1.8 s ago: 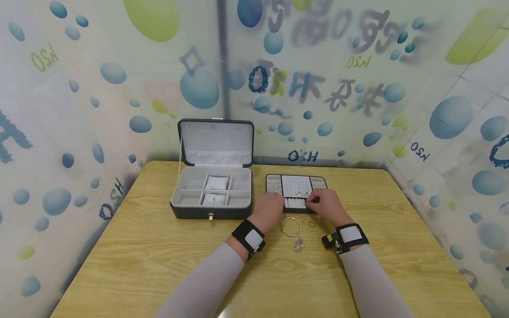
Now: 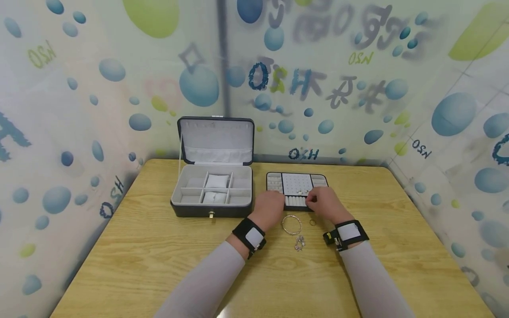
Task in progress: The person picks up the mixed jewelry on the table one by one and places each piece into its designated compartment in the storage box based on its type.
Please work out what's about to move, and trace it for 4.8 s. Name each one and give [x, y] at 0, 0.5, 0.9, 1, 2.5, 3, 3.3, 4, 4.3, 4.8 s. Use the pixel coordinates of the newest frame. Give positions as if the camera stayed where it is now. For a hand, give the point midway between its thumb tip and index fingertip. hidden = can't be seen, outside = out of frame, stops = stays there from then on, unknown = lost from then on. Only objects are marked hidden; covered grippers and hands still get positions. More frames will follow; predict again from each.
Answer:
right hand: [304, 204] [304, 204] [303, 203] [303, 203] [308, 199] [307, 210] [307, 218] [309, 222] stops

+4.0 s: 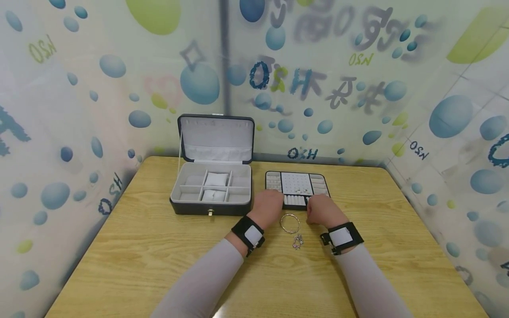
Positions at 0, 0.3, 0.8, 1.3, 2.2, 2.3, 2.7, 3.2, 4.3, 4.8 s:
small gold ring: [309, 221] [309, 221] [308, 222] [310, 222] [308, 222] [308, 222] [307, 217] [310, 206] [310, 198] [311, 197]
right hand: [308, 221] [307, 220] [307, 221] [306, 220] [307, 221] [308, 220] [306, 219] [308, 207] [308, 198] [307, 198]

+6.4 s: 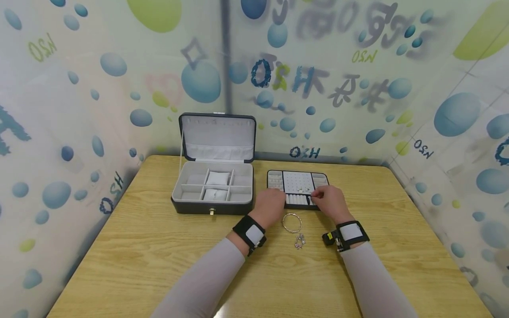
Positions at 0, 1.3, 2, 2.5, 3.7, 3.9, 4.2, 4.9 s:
right hand: [308, 198] [308, 200] [308, 200] [309, 200] [308, 200] [308, 199] [306, 201] [296, 213]

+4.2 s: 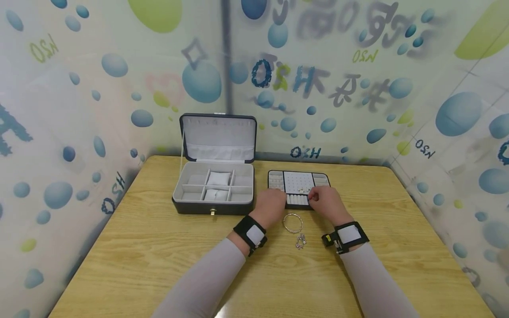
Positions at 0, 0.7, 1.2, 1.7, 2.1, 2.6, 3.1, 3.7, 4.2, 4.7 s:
right hand: [306, 201] [297, 213] [295, 219] stops

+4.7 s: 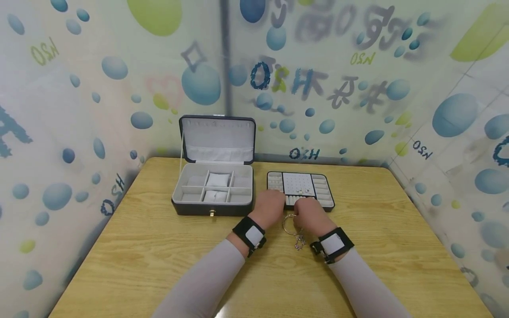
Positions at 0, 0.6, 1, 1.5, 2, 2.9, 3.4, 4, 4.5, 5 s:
thin metal bangle: [292, 224] [294, 222] [293, 216] [291, 210] [287, 204] [275, 196] [249, 187] [240, 193] stops
left hand: [274, 207] [275, 206] [275, 207] [278, 206] [278, 201] [268, 187] [242, 180] [235, 187] [236, 191] [237, 193]
right hand: [295, 219] [295, 215] [296, 209] [295, 203] [292, 200] [285, 197] [281, 201] [280, 203] [283, 200] [286, 198]

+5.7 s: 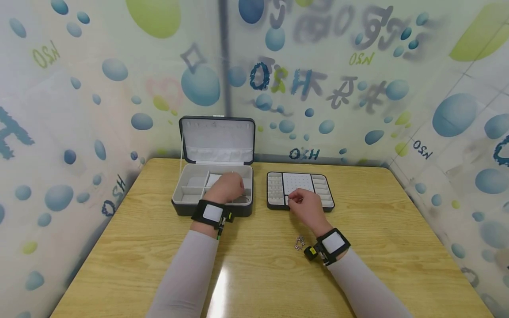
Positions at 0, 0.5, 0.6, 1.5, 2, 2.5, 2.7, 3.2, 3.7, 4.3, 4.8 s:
silver charm bracelet: [300, 242] [300, 242] [300, 242] [300, 243] [300, 241] [297, 234] [297, 226] [301, 208] [296, 202] stops
left hand: [236, 193] [242, 187] [243, 185] [253, 188] [253, 188] [249, 190] [249, 190] [260, 187] [287, 204] [291, 203] [287, 200]
right hand: [285, 200] [284, 203] [283, 206] [294, 237] [297, 234] [299, 225] [299, 218] [303, 206] [297, 200] stops

